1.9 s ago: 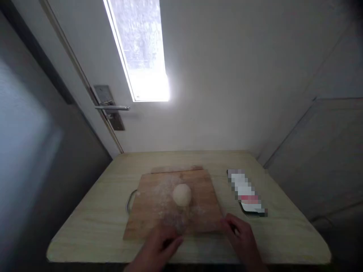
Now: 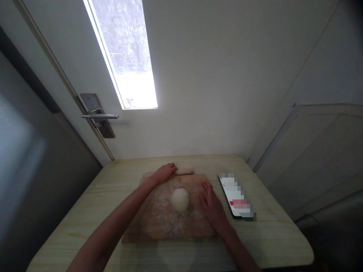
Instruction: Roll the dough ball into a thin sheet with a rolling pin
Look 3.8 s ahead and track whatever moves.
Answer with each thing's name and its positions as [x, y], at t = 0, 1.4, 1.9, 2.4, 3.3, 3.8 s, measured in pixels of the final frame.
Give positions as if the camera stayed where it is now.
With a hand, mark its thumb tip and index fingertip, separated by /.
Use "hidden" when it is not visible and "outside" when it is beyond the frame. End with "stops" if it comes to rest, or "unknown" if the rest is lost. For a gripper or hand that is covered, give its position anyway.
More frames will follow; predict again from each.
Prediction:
wooden rolling pin: [168, 173] [161, 200] stops
left hand: [177, 174]/[176, 174] [165, 194]/[164, 198] [166, 199]/[161, 197] [153, 217]/[151, 214] [156, 213]/[152, 212] [155, 213]/[152, 212]

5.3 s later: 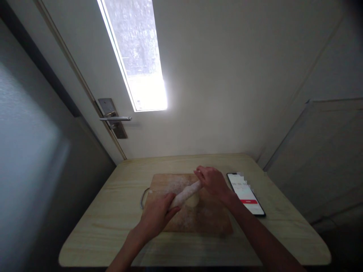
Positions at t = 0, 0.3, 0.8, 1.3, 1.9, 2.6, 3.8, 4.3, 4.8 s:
left hand: [179, 207]/[177, 203] [179, 208]/[177, 205] [179, 210]/[177, 205] [178, 211]/[177, 205] [178, 209]/[179, 205] [178, 198]/[178, 201] [177, 213]/[174, 207] [178, 206]/[174, 199] [178, 203]/[173, 204]
right hand: [196, 172]/[197, 175] [198, 173]/[200, 178] [204, 178]/[200, 176] [205, 181]/[201, 177] [203, 182]/[198, 177] [197, 174]/[197, 176] [203, 184]/[199, 182] [200, 180]/[195, 174] [198, 177]/[192, 169]

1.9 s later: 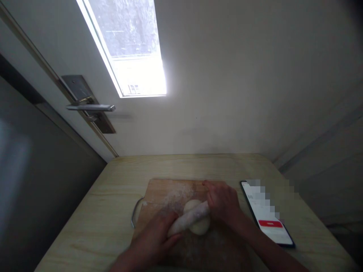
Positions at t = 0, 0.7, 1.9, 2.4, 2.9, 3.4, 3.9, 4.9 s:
wooden rolling pin: [189, 217] [187, 206] [189, 220] [188, 216] [186, 210] [183, 203] [186, 205] [189, 212]
pale lump of dough: [197, 217] [196, 214] [197, 223] [198, 222] [197, 219] [195, 210] [196, 214] [194, 230]
left hand: [180, 236]/[181, 225] [180, 220]/[179, 220] [178, 238]/[174, 226] [179, 230]/[174, 216] [179, 224]/[173, 222] [177, 213]/[173, 217] [179, 220]/[172, 218] unknown
right hand: [211, 193]/[205, 184] [204, 182]/[203, 184] [212, 199]/[206, 194] [209, 193]/[201, 182] [206, 187]/[198, 175] [201, 182]/[194, 171] [202, 181]/[196, 172] [180, 214]/[178, 194]

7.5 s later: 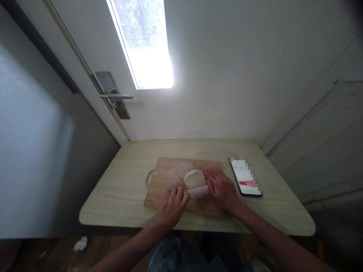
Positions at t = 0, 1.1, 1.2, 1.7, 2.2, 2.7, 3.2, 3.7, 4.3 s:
wooden rolling pin: [198, 192] [188, 172] [188, 171] [186, 170] [185, 167] [184, 166] [195, 175] [212, 161] [192, 175]
pale lump of dough: [196, 181] [193, 179] [194, 178] [193, 174] [192, 170] [192, 169] [194, 180] [195, 181] [192, 182]
left hand: [182, 198]/[185, 194] [184, 177]/[178, 175] [184, 176]/[177, 174] [182, 172]/[176, 171] [182, 168]/[176, 170] [182, 168]/[176, 169] [181, 164]/[178, 172] [191, 172]/[186, 178] [181, 163]/[175, 168]
right hand: [208, 181]/[203, 174] [197, 163]/[193, 157] [196, 162]/[193, 157] [194, 158]/[196, 159] [193, 156]/[195, 160] [194, 155]/[196, 159] [208, 164]/[212, 173] [218, 156]/[218, 172] [202, 169]/[207, 180]

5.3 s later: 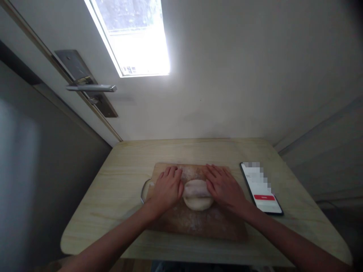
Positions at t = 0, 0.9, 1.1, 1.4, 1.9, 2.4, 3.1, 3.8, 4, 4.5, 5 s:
wooden rolling pin: [197, 191] [196, 182] [195, 180] [195, 177] [194, 175] [203, 176] [200, 179] [197, 192] [196, 192] [196, 188] [195, 186]
pale lump of dough: [198, 195] [199, 193] [199, 192] [199, 188] [198, 184] [198, 194] stops
left hand: [179, 183]/[182, 173] [183, 169]/[182, 170] [183, 166]/[181, 167] [182, 163]/[180, 166] [182, 162]/[181, 165] [183, 199]/[178, 202] [183, 184]/[187, 189] [182, 182]/[182, 184] [178, 182]/[183, 174] [180, 177]/[183, 167] [181, 174]/[184, 167]
right hand: [208, 181]/[202, 171] [203, 168]/[205, 171] [203, 166]/[205, 170] [201, 163]/[204, 168] [200, 160]/[203, 165] [209, 172]/[210, 183] [206, 174]/[208, 181] [208, 184]/[209, 185] [206, 183]/[204, 169] [202, 177]/[202, 164] [201, 172]/[204, 170]

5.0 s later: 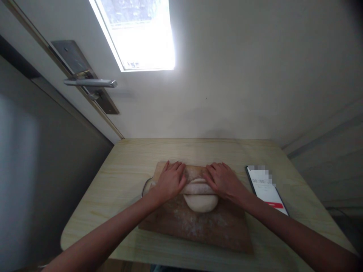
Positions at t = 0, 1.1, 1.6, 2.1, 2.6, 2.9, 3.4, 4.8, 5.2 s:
wooden rolling pin: [197, 189] [197, 177] [198, 175] [201, 182] [202, 190] [201, 189] [201, 191] [202, 176] [200, 175]
pale lump of dough: [201, 197] [201, 191] [200, 190] [200, 192] [201, 196] [200, 195] [200, 196] [200, 190] [198, 190]
left hand: [183, 176]/[187, 168] [185, 158]/[181, 159] [184, 156]/[182, 158] [185, 170]/[186, 161] [183, 185]/[185, 168] [184, 178]/[183, 163] [189, 177]/[189, 166] [190, 155]/[187, 157] [190, 152]/[185, 157]
right hand: [204, 175]/[207, 172] [202, 159]/[208, 165] [202, 158]/[208, 163] [206, 170]/[207, 173] [218, 178]/[214, 175] [213, 178]/[211, 168] [210, 179]/[209, 171] [208, 159]/[212, 161] [208, 156]/[212, 160]

